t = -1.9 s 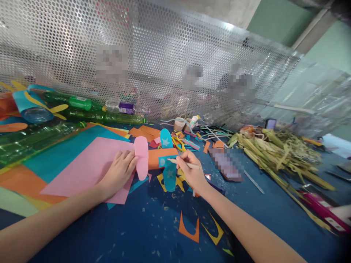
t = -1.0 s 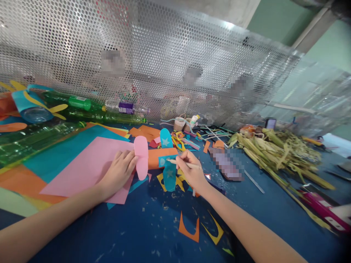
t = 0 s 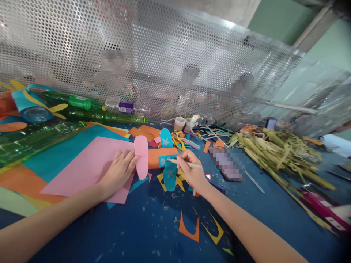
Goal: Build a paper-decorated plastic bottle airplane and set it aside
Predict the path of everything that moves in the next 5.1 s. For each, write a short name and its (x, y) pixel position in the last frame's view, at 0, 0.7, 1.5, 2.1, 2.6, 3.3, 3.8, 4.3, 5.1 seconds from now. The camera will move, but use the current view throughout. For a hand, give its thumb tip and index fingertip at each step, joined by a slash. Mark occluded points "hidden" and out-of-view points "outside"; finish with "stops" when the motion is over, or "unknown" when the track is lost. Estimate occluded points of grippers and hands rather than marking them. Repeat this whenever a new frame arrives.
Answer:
right hand: (178, 157)/(182, 164) (178, 156)/(183, 164) (178, 157)/(182, 163) (179, 156)/(184, 163) (180, 156)/(184, 163) (180, 155)/(185, 163) (181, 155)/(186, 163) (186, 152)/(188, 161) (181, 155)/(187, 163)

